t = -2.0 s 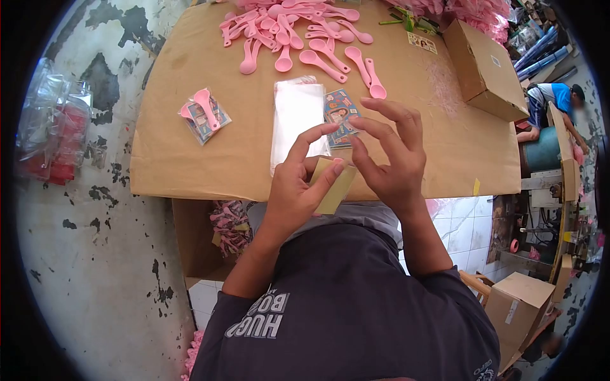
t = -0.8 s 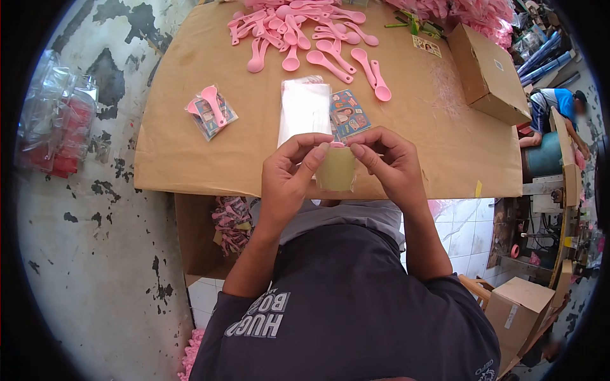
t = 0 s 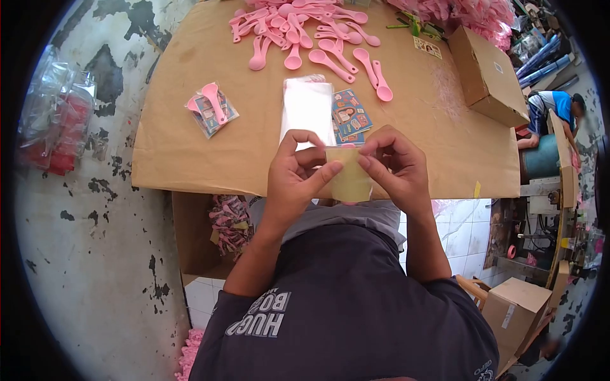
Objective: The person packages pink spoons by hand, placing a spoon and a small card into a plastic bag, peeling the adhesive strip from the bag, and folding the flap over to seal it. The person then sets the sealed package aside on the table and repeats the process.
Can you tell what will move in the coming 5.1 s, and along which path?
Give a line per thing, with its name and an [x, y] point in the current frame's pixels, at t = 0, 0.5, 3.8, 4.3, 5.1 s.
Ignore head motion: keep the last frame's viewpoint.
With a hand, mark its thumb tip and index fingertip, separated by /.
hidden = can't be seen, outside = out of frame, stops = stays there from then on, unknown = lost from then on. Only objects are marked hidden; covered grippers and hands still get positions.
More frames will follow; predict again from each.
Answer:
bagged pink spoon with card: [349, 174] [257, 105] [223, 98] stops
left hand: [336, 160]/[330, 145] [251, 122]/[244, 106] [243, 147]/[242, 124] [245, 146]/[244, 123] [253, 143]/[248, 127]
right hand: [365, 156]/[365, 148] [343, 201]/[343, 189] unknown

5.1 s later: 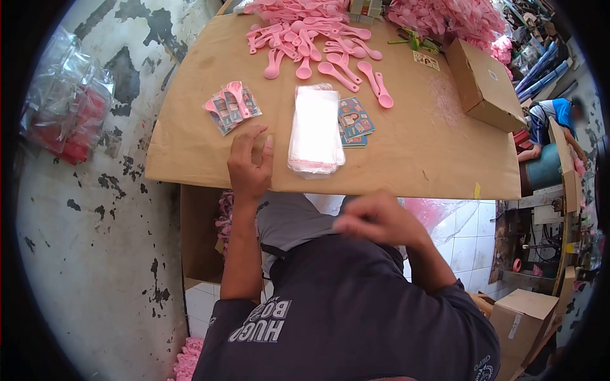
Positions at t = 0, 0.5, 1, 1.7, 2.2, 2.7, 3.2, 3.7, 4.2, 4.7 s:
blue printed card: [355, 117] [355, 117] [355, 117] [353, 115] [380, 103] [326, 127] [322, 125] [328, 128] [307, 117] [305, 117]
clear plastic bag: [315, 129] [315, 129] [315, 130] [299, 122] [280, 127] [272, 126] [282, 119] [305, 126] [302, 115] [299, 113]
left hand: [267, 139]/[263, 124] [283, 129]/[277, 132] [301, 128]/[289, 133] [279, 121]/[278, 126] [280, 119]/[279, 114] [272, 123]/[270, 117] [279, 114]/[280, 106] [303, 114]/[302, 104] [312, 122]/[311, 112] [314, 122]/[312, 110]
right hand: [342, 222]/[345, 225] [387, 132]/[391, 116] [406, 142]/[410, 125] [353, 122]/[369, 110] [381, 103]/[380, 101] [335, 123]/[332, 132] [326, 125]/[321, 130] [339, 128]/[336, 129] [331, 120]/[336, 117] [333, 120]/[336, 120]

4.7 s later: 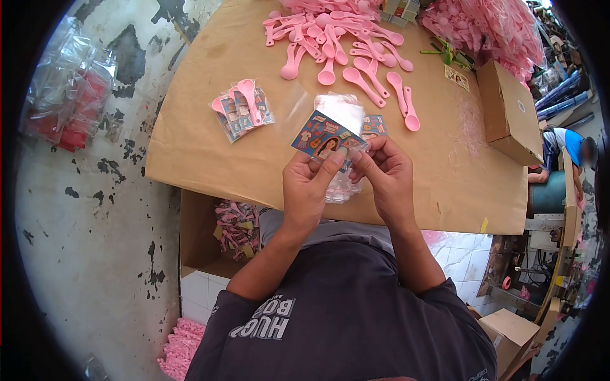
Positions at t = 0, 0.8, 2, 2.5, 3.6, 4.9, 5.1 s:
blue printed card: [326, 140] [332, 151] [334, 165] [319, 162] [292, 153] [284, 155] [284, 159]
clear plastic bag: [319, 132] [324, 147] [330, 162] [320, 160] [297, 154] [290, 158] [292, 165]
left hand: [336, 151]/[335, 135] [340, 148]/[332, 111] [316, 142]/[303, 100] [315, 143]/[312, 103] [281, 129]/[285, 106] [261, 129]/[276, 110] [265, 135]/[282, 116]
right hand: [358, 151]/[360, 149] [360, 157]/[357, 156] [352, 168]/[350, 169] [338, 170]/[342, 167] [345, 172]/[354, 147] [420, 101]/[418, 93] [404, 94]/[407, 91]

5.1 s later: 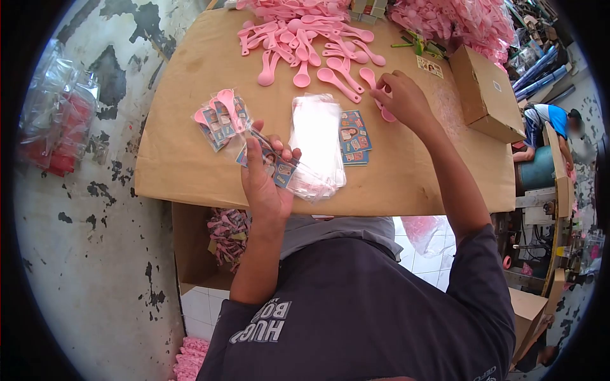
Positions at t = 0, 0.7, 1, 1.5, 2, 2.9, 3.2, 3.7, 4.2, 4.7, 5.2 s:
blue printed card: [268, 161] [237, 148] [271, 148] [303, 156] [310, 167] [333, 184] [335, 189] [334, 180] [328, 175] [341, 183] [341, 179]
clear plastic bag: [275, 165] [252, 150] [286, 154] [306, 157] [315, 177] [333, 180] [335, 184] [334, 178] [328, 175] [341, 183] [341, 179]
pink plastic spoon: [373, 85] [338, 162] [304, 162] [302, 149] [305, 157] hidden hidden hidden hidden hidden hidden
left hand: [246, 138]/[261, 119] [213, 132]/[223, 114] [250, 126]/[263, 109] [288, 130]/[305, 118] [294, 129]/[322, 121] [337, 164]/[326, 124] [342, 174]/[335, 131] [339, 161]/[336, 142] [321, 155]/[325, 142] [315, 161]/[321, 157] [326, 164]/[323, 146]
right hand: [378, 88]/[381, 84] [356, 169]/[356, 165] [337, 180]/[329, 166] [329, 172]/[340, 152] [339, 167]/[320, 153] [351, 139]/[355, 120] [352, 137]/[351, 124] [428, 113]/[426, 113] [348, 153]/[344, 147] [363, 156]/[353, 157] [356, 159]/[363, 138]

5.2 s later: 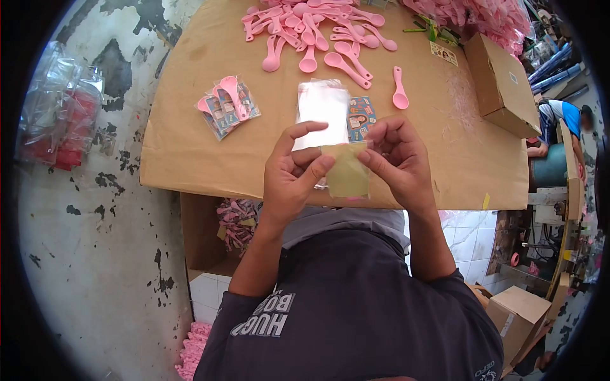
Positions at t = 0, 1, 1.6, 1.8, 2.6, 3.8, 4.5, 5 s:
blue printed card: [346, 171] [220, 101] [242, 103] stops
clear plastic bag: [346, 171] [220, 99] [242, 103] stops
pink plastic spoon: hidden [219, 93] [238, 100] stops
blue printed card: [361, 118] [364, 118] [387, 101] [356, 112] [339, 132] [326, 128] [315, 148] [325, 154]
clear plastic bag: [321, 120] [321, 120] [310, 129] [298, 118] [261, 123] [323, 126] [305, 145] [322, 151]
left hand: [330, 155]/[328, 136] [240, 116]/[237, 105] [294, 132]/[289, 136] [292, 131]/[292, 133] [264, 123]/[266, 113] [332, 143]/[329, 120] [299, 134]/[291, 97] [306, 134]/[291, 94]
right hand: [363, 150]/[371, 127] [362, 131]/[380, 114] [394, 111]/[395, 112] [370, 121]/[364, 126] [355, 140]/[351, 135] [356, 139]/[358, 141] [342, 152]/[339, 146] [339, 154]/[340, 155]

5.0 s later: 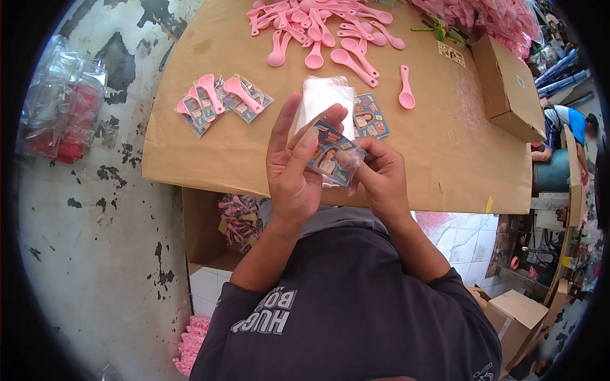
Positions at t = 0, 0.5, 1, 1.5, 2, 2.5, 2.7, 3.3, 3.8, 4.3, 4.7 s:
pink plastic spoon: [405, 89] [405, 89] [405, 89] [420, 108] [329, 165] [317, 156] [314, 151] [290, 138] [355, 156] [339, 147] hidden
blue printed card: [330, 153] [297, 159] [254, 152] [233, 156] [257, 143] [300, 147] [303, 146] [293, 147] [353, 161] [333, 172] [338, 186]
clear plastic bag: [327, 151] [311, 164] [256, 155] [239, 160] [268, 147] [313, 156] [313, 154] [300, 155] [365, 167] [335, 165] [342, 177]
left hand: [310, 133]/[296, 91] [299, 138]/[296, 101] [234, 127]/[246, 114] [212, 135]/[223, 119] [225, 123]/[243, 102] [275, 119]/[299, 105] [278, 118]/[301, 106] [269, 118]/[293, 106] [302, 124]/[326, 109] [338, 147]/[336, 119] [348, 169]/[344, 123]
right hand: [344, 153]/[344, 154] [320, 161]/[344, 165] [416, 91]/[410, 82] [430, 112]/[432, 106] [349, 176]/[346, 171] [348, 171]/[347, 153] [347, 176]/[347, 158] [364, 168]/[359, 158] [347, 168]/[335, 142] [369, 140]/[382, 110] [362, 133]/[359, 117]

